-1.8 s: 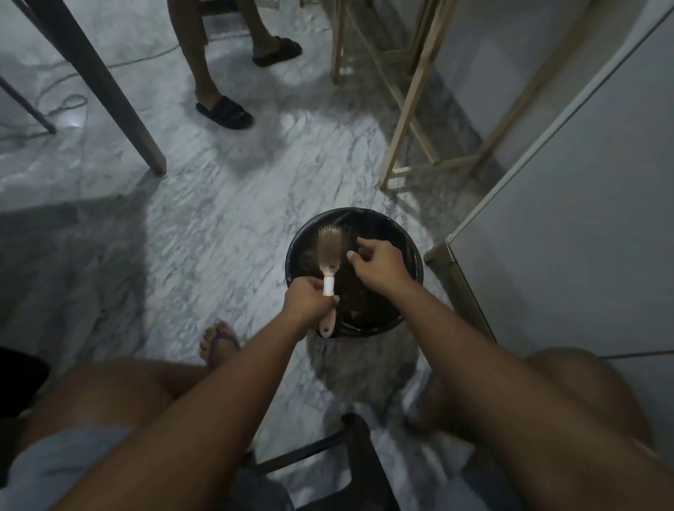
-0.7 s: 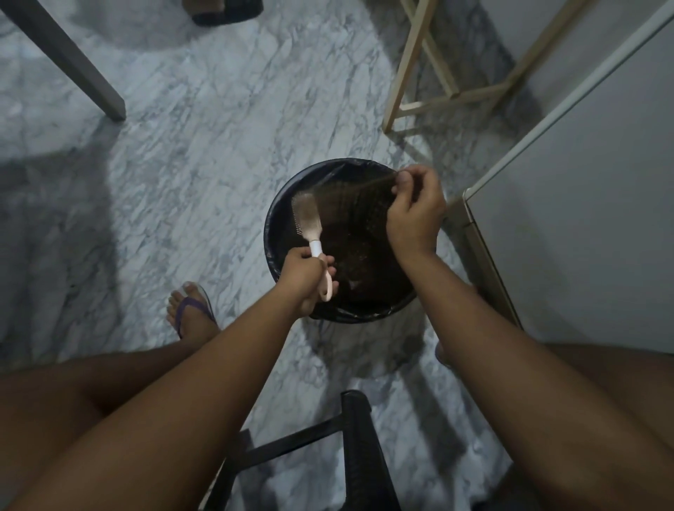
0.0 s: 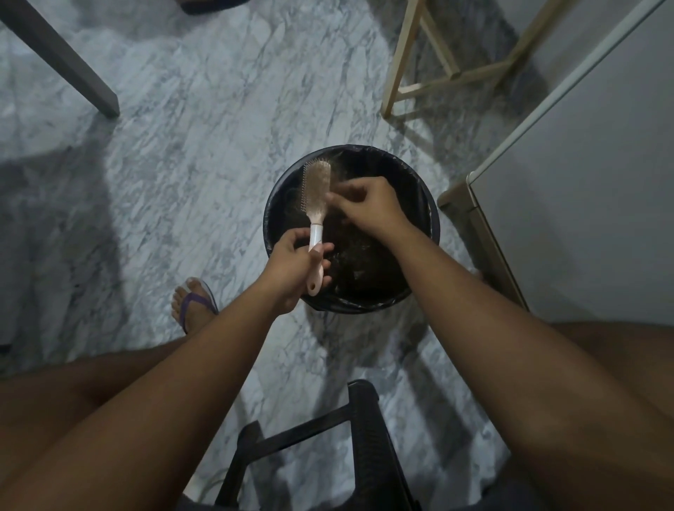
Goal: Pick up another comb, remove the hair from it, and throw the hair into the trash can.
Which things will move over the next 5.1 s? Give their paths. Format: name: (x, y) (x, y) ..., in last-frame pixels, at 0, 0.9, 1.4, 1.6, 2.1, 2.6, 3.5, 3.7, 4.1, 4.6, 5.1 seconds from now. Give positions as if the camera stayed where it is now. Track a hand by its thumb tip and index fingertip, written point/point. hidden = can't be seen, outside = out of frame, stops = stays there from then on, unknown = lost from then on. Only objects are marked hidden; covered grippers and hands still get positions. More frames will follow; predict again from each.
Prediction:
pale pink hairbrush: (316, 222) (318, 217) (323, 220) (329, 230) (311, 226) (329, 229) (329, 233) (325, 226) (329, 222) (336, 215) (331, 218)
clump of brown hair: (321, 188) (344, 186) (359, 180) (374, 178) (363, 226) hidden hidden hidden hidden hidden hidden
left hand: (319, 245)/(316, 236) (322, 241)/(319, 229) (321, 245)/(323, 233) (326, 255)/(326, 243) (312, 248)/(313, 238) (327, 250)/(325, 238) (328, 254)/(327, 245) (325, 247)/(323, 237) (328, 244)/(326, 235) (336, 243)/(334, 230) (333, 241)/(332, 230)
right hand: (327, 197)/(333, 186) (364, 219)/(374, 184) (376, 169)/(373, 167) (400, 148)/(398, 149) (371, 223)/(380, 212) (329, 188)/(347, 166) (376, 107)/(374, 109) (395, 128)/(394, 133) (384, 213)/(378, 194) (338, 204)/(348, 180) (363, 158)/(361, 165)

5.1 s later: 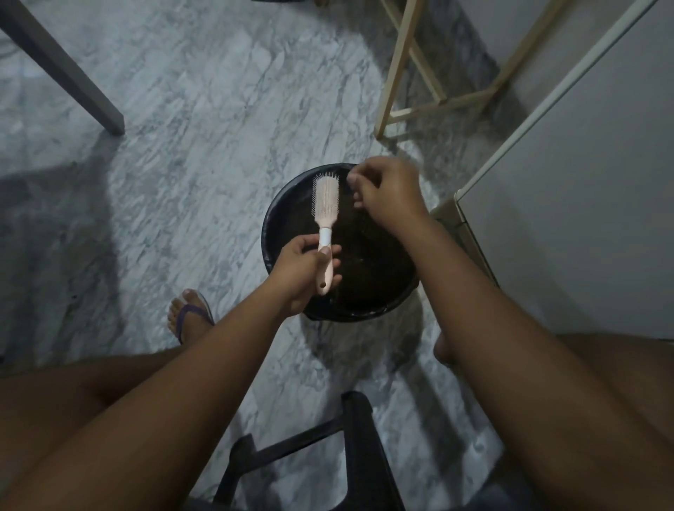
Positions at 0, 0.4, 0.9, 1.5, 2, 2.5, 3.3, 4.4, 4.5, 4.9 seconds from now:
pale pink hairbrush: (325, 230) (321, 227) (330, 224) (331, 224) (324, 231) (329, 221) (334, 241) (339, 249) (339, 249) (323, 243)
left hand: (327, 251)/(326, 241) (322, 252)/(321, 238) (329, 250)/(328, 236) (328, 250)/(329, 236) (322, 256)/(324, 242) (324, 252)/(328, 235) (330, 269)/(332, 252) (332, 277)/(337, 259) (330, 276)/(333, 260) (321, 271)/(322, 257)
right hand: (355, 175)/(353, 181) (366, 214)/(363, 203) (343, 190)/(339, 190) (352, 186)/(360, 183) (384, 159)/(376, 163) (355, 205)/(353, 204) (337, 181)/(351, 175) (387, 180)/(388, 180) (391, 173)/(392, 173) (369, 225)/(362, 220)

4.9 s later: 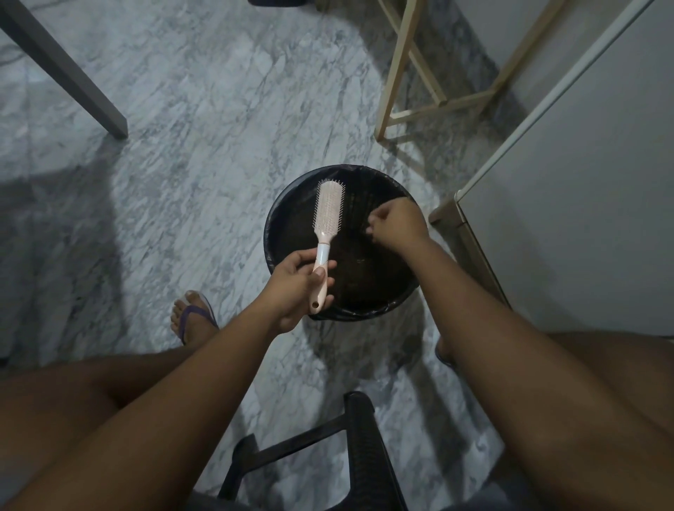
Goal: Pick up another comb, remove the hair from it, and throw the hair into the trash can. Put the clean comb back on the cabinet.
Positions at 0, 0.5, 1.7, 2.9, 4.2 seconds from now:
pale pink hairbrush: (324, 243) (340, 245) (333, 240) (376, 191) hidden
left hand: (323, 270)/(324, 257) (337, 272)/(337, 255) (329, 268)/(333, 252) (375, 220)/(378, 200) unknown
right hand: (370, 225)/(363, 221) (330, 199)/(343, 177) (344, 207)/(352, 209) (452, 126)/(442, 161) unknown

